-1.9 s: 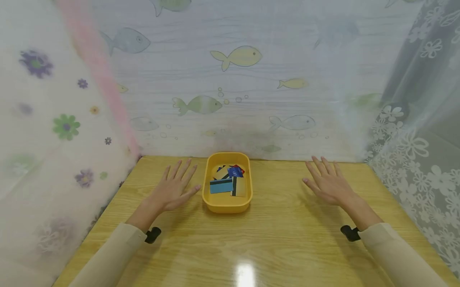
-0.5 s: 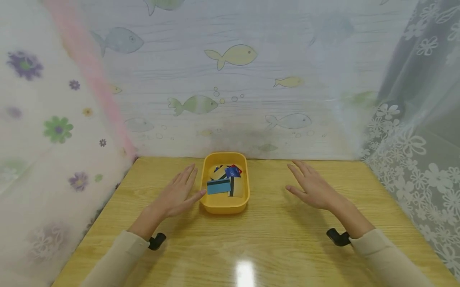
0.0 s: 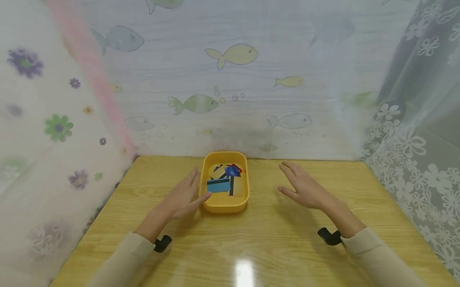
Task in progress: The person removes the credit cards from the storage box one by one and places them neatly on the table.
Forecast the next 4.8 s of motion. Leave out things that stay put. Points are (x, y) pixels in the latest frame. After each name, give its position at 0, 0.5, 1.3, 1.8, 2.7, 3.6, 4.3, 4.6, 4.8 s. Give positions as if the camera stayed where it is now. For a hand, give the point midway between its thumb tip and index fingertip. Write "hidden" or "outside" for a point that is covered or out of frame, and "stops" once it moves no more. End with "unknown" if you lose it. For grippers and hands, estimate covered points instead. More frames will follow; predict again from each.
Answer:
left hand: (203, 181) (207, 186) (209, 187) stops
right hand: (277, 176) (269, 177) (245, 178) (226, 181) (223, 183) (226, 179) (223, 178) stops

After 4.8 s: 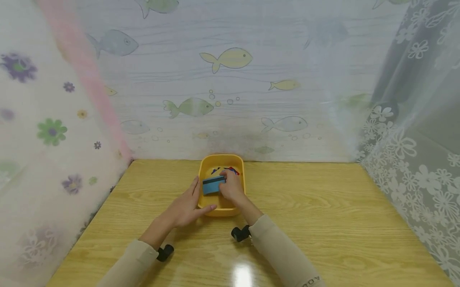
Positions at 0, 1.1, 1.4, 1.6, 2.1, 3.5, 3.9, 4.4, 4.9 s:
light blue credit card with black stripe: (214, 185) (227, 176) (229, 176) (230, 176) (237, 176) (261, 174) (266, 173) stops
right hand: (219, 178) (229, 171) (231, 171) (233, 171) (240, 170) (264, 169) (269, 167) stops

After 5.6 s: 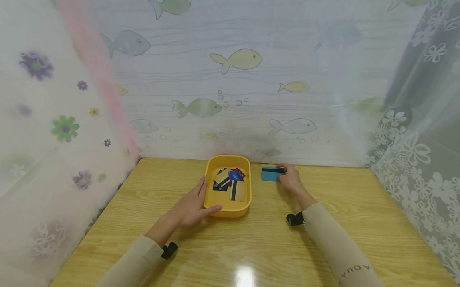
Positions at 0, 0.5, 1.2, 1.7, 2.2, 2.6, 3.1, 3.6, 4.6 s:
right hand: (275, 171) (274, 172) (274, 173) (275, 175) (274, 174) (277, 171) (273, 173) (267, 176) (247, 180)

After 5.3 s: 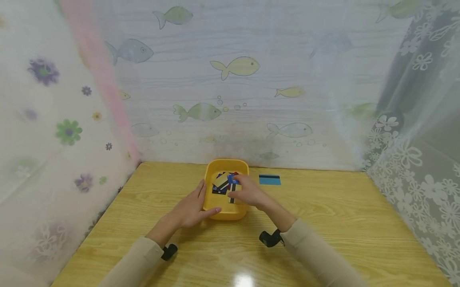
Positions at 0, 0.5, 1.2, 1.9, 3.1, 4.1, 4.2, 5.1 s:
gold credit card with black stripe: (235, 193) (230, 193) (223, 192) (223, 197) (220, 197) (228, 197) (230, 198) (242, 197)
right hand: (228, 186) (223, 188) (223, 188) (221, 194) (222, 187) (228, 188) (230, 188) (243, 190)

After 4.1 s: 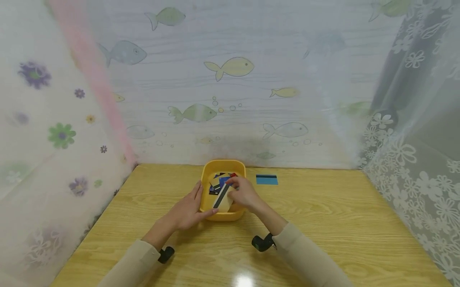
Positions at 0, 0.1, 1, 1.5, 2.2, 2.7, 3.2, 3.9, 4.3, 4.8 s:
gold credit card with black stripe: (225, 198) (227, 198) (238, 197) (242, 198) (243, 197) (249, 191) (262, 188) (273, 184) (280, 181) (287, 180)
right hand: (225, 189) (226, 189) (239, 190) (244, 192) (246, 193) (252, 186) (263, 183) (275, 179) (281, 177) (287, 177)

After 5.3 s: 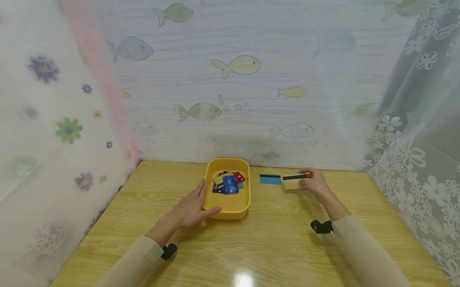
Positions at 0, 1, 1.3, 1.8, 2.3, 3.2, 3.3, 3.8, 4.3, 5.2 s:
right hand: (297, 177) (295, 176) (295, 177) (295, 177) (296, 178) (296, 177) (297, 177) (295, 175) (282, 175) (255, 179)

